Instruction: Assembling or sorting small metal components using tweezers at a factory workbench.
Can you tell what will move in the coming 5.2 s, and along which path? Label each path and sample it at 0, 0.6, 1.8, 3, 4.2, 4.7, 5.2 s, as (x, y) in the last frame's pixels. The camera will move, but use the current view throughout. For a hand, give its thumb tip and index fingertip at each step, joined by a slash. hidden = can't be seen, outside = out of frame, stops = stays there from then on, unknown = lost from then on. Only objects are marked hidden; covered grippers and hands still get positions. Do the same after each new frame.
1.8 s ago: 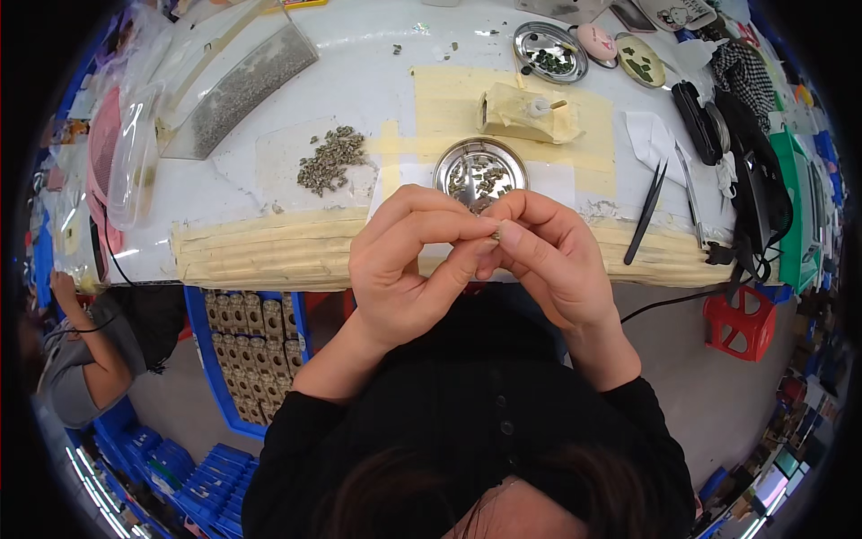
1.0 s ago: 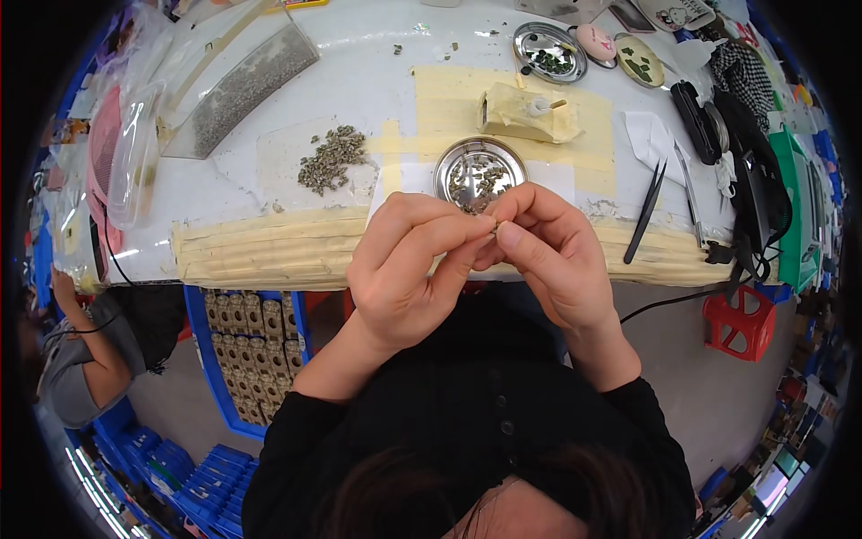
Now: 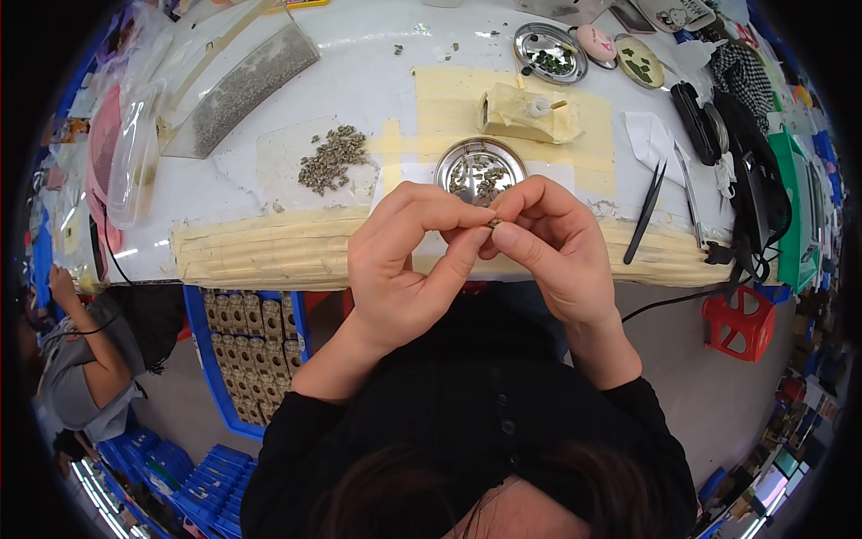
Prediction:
left hand: (476, 230)/(477, 214) (474, 227)/(471, 215) (473, 237)/(473, 224) (463, 236)/(463, 230) (467, 218)/(480, 197) (471, 225)/(477, 206) (475, 236)/(481, 217)

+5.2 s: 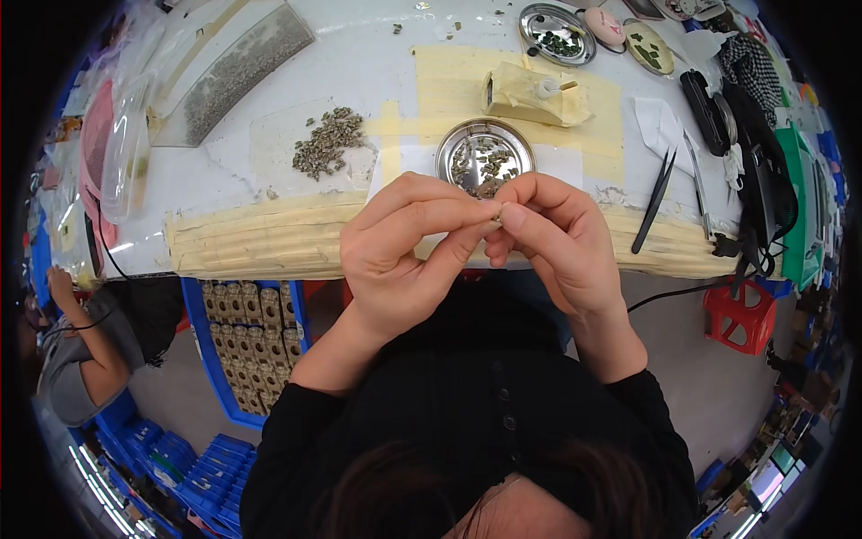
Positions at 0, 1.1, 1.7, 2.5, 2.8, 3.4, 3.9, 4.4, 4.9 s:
small metal component cluster: (497, 218) (506, 223) (498, 222) (500, 214) (499, 214) (498, 226) (500, 244) (496, 224) (499, 227)
left hand: (479, 223)/(486, 203) (482, 224)/(489, 204) (481, 226)/(486, 206) (483, 219)/(486, 199) (483, 220)/(486, 199) (481, 231)/(488, 208) (480, 244)/(487, 229) (480, 235)/(482, 217) (485, 237)/(489, 225)
right hand: (509, 208)/(496, 212) (514, 208)/(499, 208) (511, 212)/(492, 215) (515, 215)/(507, 211) (515, 210)/(503, 210) (505, 226)/(504, 224) (506, 241)/(503, 236) (511, 230)/(518, 210) (514, 230)/(515, 217)

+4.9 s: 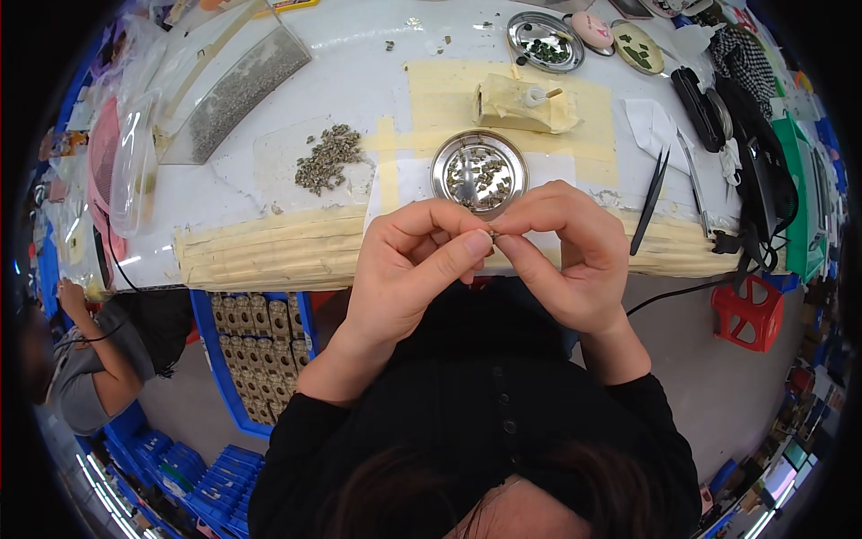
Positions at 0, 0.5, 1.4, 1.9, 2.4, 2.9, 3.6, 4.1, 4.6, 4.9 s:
small metal component cluster: (492, 234) (490, 228) (488, 219) (489, 218) (488, 222) (490, 224) (488, 214) (482, 213) (484, 214) (491, 215)
left hand: (478, 245)/(482, 233) (477, 238)/(477, 226) (468, 226)/(472, 213) (468, 226)/(471, 213) (468, 230)/(473, 218) (470, 233)/(472, 222) (475, 226)/(476, 216) unknown
right hand: (507, 237)/(506, 225) (507, 228)/(510, 219) (505, 219)/(512, 212) (504, 218)/(510, 208) (503, 222)/(509, 215) (504, 228)/(509, 219) (498, 226)/(503, 212) (498, 220)/(490, 197) unknown

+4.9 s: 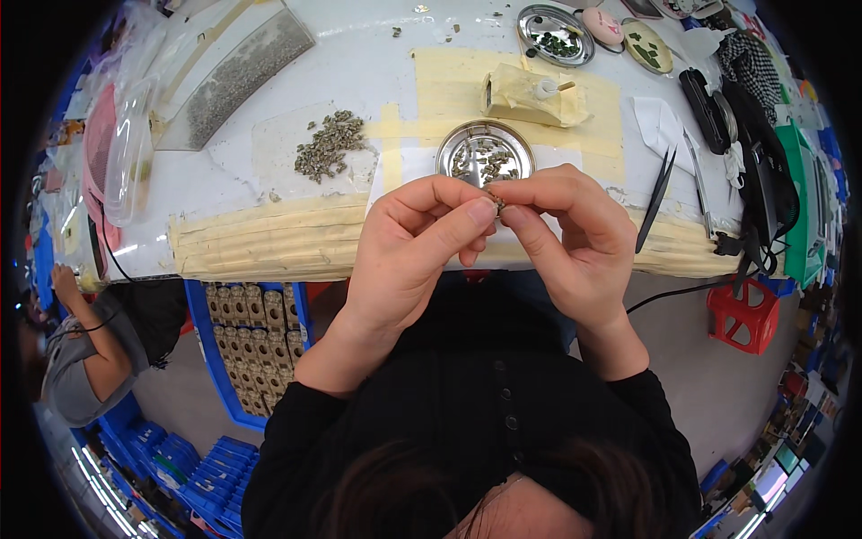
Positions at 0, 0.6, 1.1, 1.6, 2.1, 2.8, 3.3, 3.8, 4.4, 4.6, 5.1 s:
small metal component cluster: (498, 206) (501, 207) (501, 209) (498, 203) (479, 185) (495, 185) (501, 193) (509, 212) (505, 215) stops
left hand: (481, 207)/(489, 206) (481, 204)/(492, 200) (479, 212)/(495, 210) (488, 220)/(488, 202) (473, 202)/(472, 177) (479, 193)/(485, 175) (484, 197)/(491, 185) (485, 208)/(502, 217) (484, 215)/(499, 216) stops
right hand: (513, 210)/(505, 189) (512, 208)/(509, 191) (516, 223)/(516, 202) (520, 214)/(520, 197) (521, 210)/(523, 193) (512, 214)/(522, 200) (518, 205)/(527, 198) (529, 211)/(537, 203) (526, 215)/(537, 211) stops

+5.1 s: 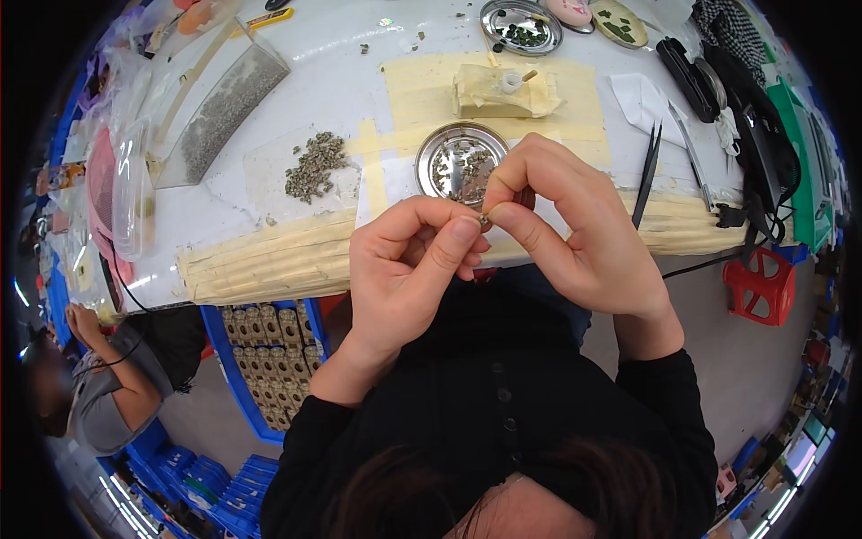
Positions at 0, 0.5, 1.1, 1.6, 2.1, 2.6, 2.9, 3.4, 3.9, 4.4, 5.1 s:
tiny metal piece: hidden hidden hidden hidden hidden hidden hidden hidden (520, 179) (551, 160) hidden

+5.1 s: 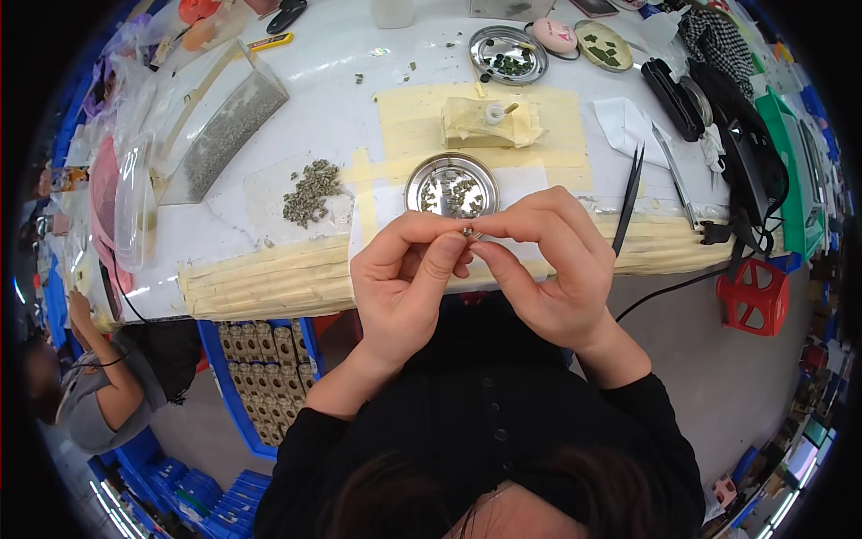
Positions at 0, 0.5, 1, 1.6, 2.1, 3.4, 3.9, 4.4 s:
small metal component cluster: (470, 233) (474, 240) (474, 243) (473, 247) (475, 249) (469, 245) (472, 241) (491, 250)
tiny metal piece: hidden hidden hidden hidden hidden (505, 228) (537, 207) (537, 207)
left hand: (456, 242)/(464, 227) (461, 250)/(458, 236) (459, 254)/(454, 243) (455, 252)/(456, 240) (455, 259)/(458, 250) (457, 251)/(459, 245) (460, 252)/(461, 241) (475, 253)/(477, 245)
right hand: (488, 245)/(491, 226) (493, 240)/(497, 230) (490, 242)/(492, 233) (491, 249)/(495, 238) (491, 251)/(494, 239) (520, 233)/(524, 225) (549, 231)/(551, 224) (507, 253)/(509, 240)

